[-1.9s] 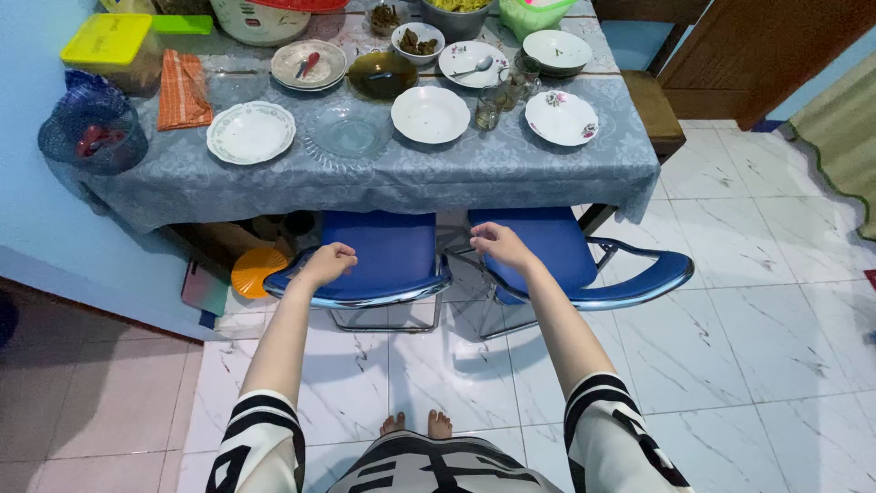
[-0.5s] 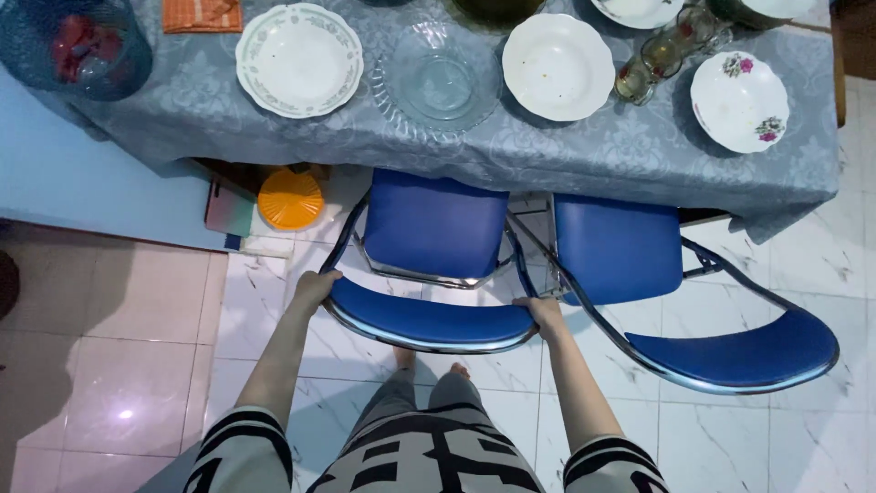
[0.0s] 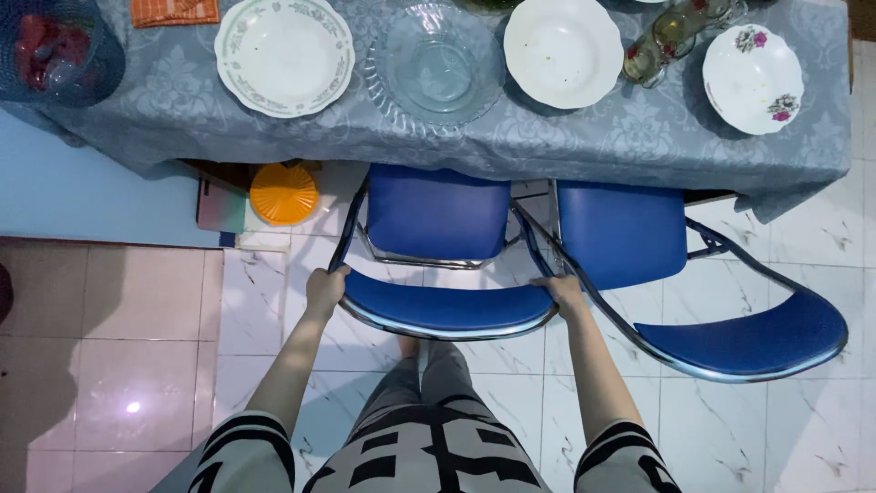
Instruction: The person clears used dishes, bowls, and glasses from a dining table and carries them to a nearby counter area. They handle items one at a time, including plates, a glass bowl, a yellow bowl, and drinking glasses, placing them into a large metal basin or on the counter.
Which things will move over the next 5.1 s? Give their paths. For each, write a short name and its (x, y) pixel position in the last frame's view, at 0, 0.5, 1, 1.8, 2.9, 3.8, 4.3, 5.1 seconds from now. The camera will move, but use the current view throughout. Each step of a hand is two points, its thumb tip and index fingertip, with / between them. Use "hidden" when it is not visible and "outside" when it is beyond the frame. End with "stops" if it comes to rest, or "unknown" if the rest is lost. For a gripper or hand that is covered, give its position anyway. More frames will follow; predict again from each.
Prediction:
blue folding chair: (441, 257) (446, 235) (449, 211) (437, 209) stops
blue folding chair: (677, 281) (677, 281) (677, 281) (677, 281) (697, 290) (652, 245) (651, 226) (661, 210)
left hand: (353, 269)/(341, 280) (356, 241)/(350, 255) (349, 198)/(345, 215) (319, 190)/(341, 200) (695, 326)/(656, 340) (591, 234)/(574, 251) (620, 218)/(591, 230) (621, 192)/(578, 211)
right hand: (530, 279)/(545, 281) (536, 247)/(547, 252) (542, 197)/(552, 206) (559, 188)/(564, 192) (801, 304)/(824, 305) (776, 255)/(797, 259) (762, 228)/(782, 237) (784, 210)/(794, 217)

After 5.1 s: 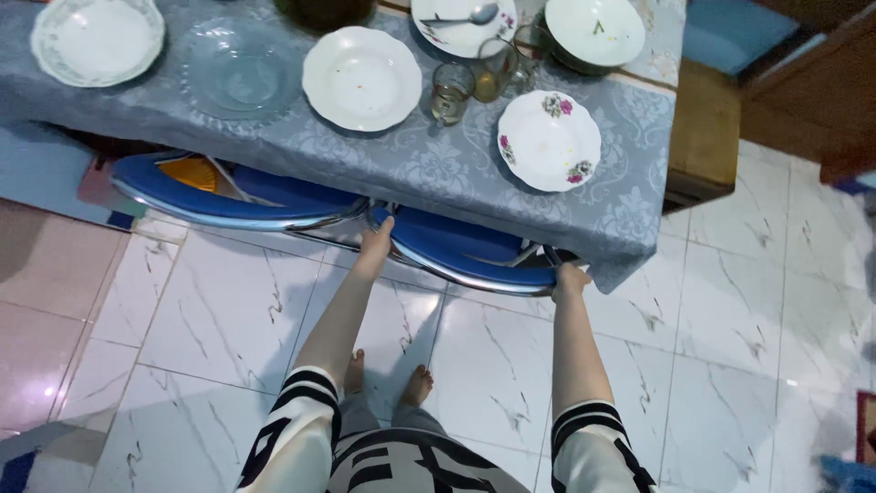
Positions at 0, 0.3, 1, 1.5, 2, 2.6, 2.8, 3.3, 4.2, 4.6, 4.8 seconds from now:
clear embossed glass plate: outside outside outside outside outside outside outside outside (91, 29) stops
left hand: (394, 216)/(373, 232) (350, 268)/(359, 271) (64, 278)/(76, 286) (20, 118)/(40, 131) outside outside outside outside (26, 41)/(30, 41) (28, 43)/(32, 45) (30, 46)/(33, 47)
right hand: (559, 266)/(578, 277) (567, 251)/(587, 272) (288, 174)/(291, 164) (196, 48)/(196, 42) outside outside outside outside (130, 33)/(144, 35) (114, 28)/(133, 32) (114, 28)/(133, 31)

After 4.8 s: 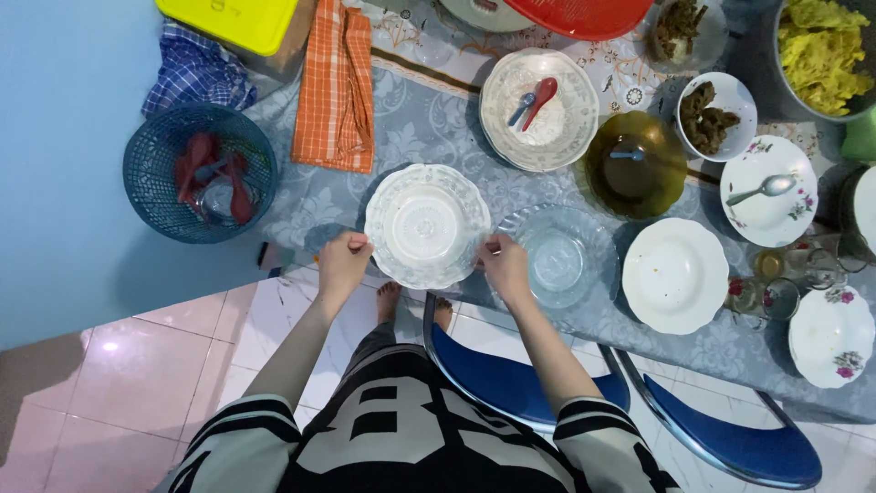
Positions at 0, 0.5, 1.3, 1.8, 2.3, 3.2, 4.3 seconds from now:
clear glass plate with fluted rim: (554, 257) (554, 257) (554, 257) (550, 265) (552, 264) (427, 233) (426, 223)
left hand: (372, 248)/(368, 243) (371, 242)/(365, 240) (374, 239)/(364, 240) (499, 281)/(493, 264) (510, 278)/(504, 272) (385, 271)/(378, 268) (372, 255)/(359, 255)
right hand: (475, 250)/(482, 244) (476, 243)/(486, 246) (496, 230)/(503, 241) (609, 313)/(620, 313) (596, 310)/(601, 308) (491, 260)/(497, 254) (512, 254)/(526, 254)

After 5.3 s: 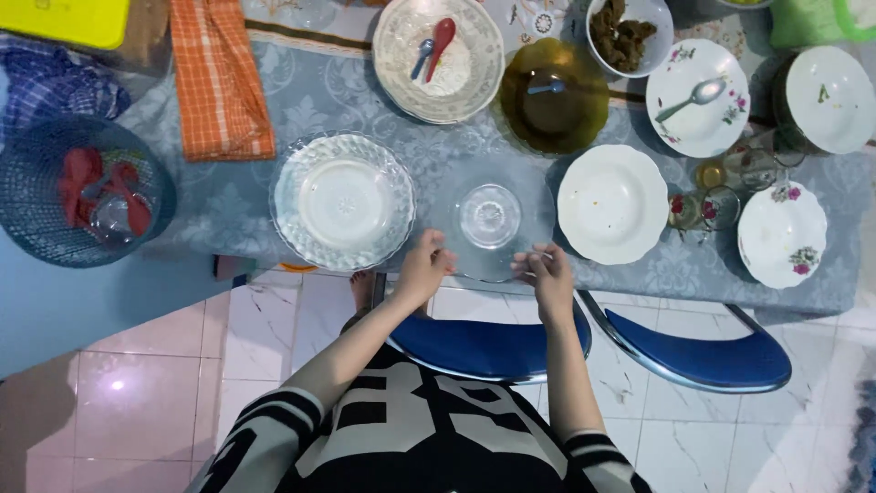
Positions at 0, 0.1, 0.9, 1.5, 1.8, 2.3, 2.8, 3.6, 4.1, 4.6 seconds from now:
smooth clear glass plate: (489, 216) (484, 215) (350, 213) (349, 206) (348, 201) (348, 201) (348, 201) (348, 201) hidden hidden
plain white scalloped plate: (612, 204) (612, 204) (612, 204) (612, 204) (612, 204) (612, 204) (613, 199) (518, 209) (367, 215) (355, 211)
left hand: (447, 252)/(444, 241) (441, 253)/(435, 242) (319, 265)/(315, 263) (311, 255)/(303, 268) (320, 236)/(310, 254) (530, 225)/(527, 217) (564, 212)/(558, 199) (468, 243)/(459, 226) (329, 272)/(322, 265) (322, 267)/(312, 261)
right hand: (531, 257)/(533, 247) (528, 256)/(528, 246) (408, 236)/(407, 232) (410, 228)/(418, 235) (412, 222)/(424, 233) (627, 251)/(654, 251) (623, 248)/(635, 239) (548, 262)/(559, 244) (425, 245)/(431, 218) (413, 237)/(422, 212)

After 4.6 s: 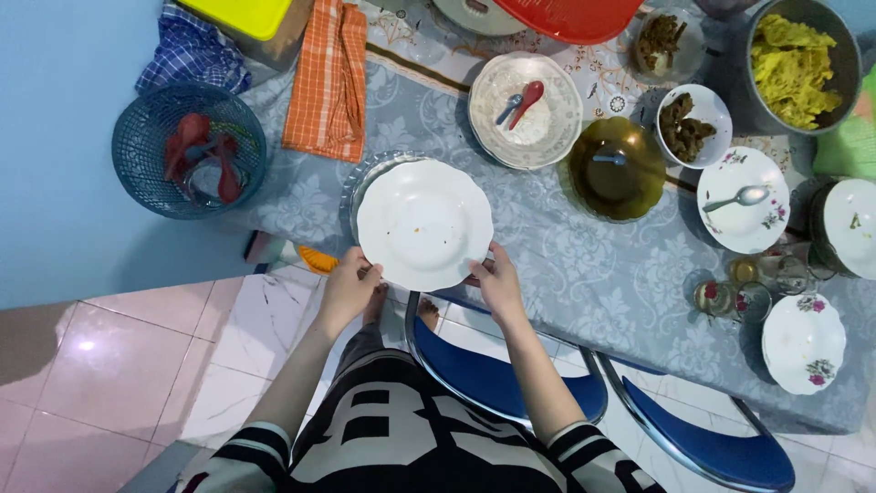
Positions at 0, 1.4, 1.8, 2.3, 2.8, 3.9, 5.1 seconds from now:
clear glass plate with fluted rim: (402, 212) (410, 219) (387, 250) (270, 355) hidden hidden hidden
plain white scalloped plate: (424, 225) (420, 227) (395, 261) (264, 372) outside outside outside
left hand: (382, 268)/(372, 261) (353, 199)/(354, 209) (313, 263)/(318, 261) (157, 440)/(191, 419) outside outside outside
right hand: (472, 261)/(482, 241) (486, 200)/(468, 215) (461, 215)/(453, 227) (303, 299)/(316, 298) (47, 460)/(107, 434) outside outside

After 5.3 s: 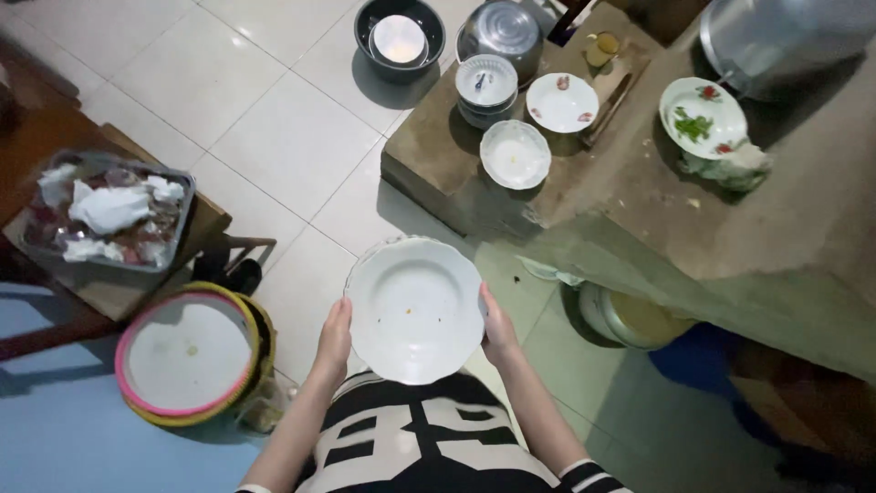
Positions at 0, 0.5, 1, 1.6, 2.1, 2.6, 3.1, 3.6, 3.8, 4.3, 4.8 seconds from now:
white plate with gray-green patterned rim: hidden hidden (426, 121) (442, 131) (446, 126) (453, 111) hidden hidden hidden hidden hidden
plain white scalloped plate: (415, 311) (403, 173) (422, 147) (437, 152) (440, 146) stops
small white plate with gray floral rim: (515, 153) (515, 153) (515, 153) (515, 153) (515, 153) (515, 153) (515, 153) (512, 145) (480, 126) (425, 144) (432, 144)
left hand: (347, 294)/(347, 295) (351, 131)/(346, 150) (389, 123)/(387, 132) (418, 124)/(415, 132) (422, 116)/(420, 125) (430, 90)/(429, 91) (482, 125)/(485, 129) (482, 128)/(488, 128) (452, 104)/(454, 102) (398, 131)/(397, 133) (406, 128)/(403, 130)
right hand: (481, 279)/(465, 291) (453, 135)/(440, 156) (465, 110)/(451, 125) (472, 138)/(461, 143) (474, 131)/(462, 138) (461, 151)/(465, 165) (526, 185)/(546, 178) (531, 170)/(540, 170) (499, 160)/(510, 161) (443, 166)/(452, 163) (447, 166)/(455, 164)

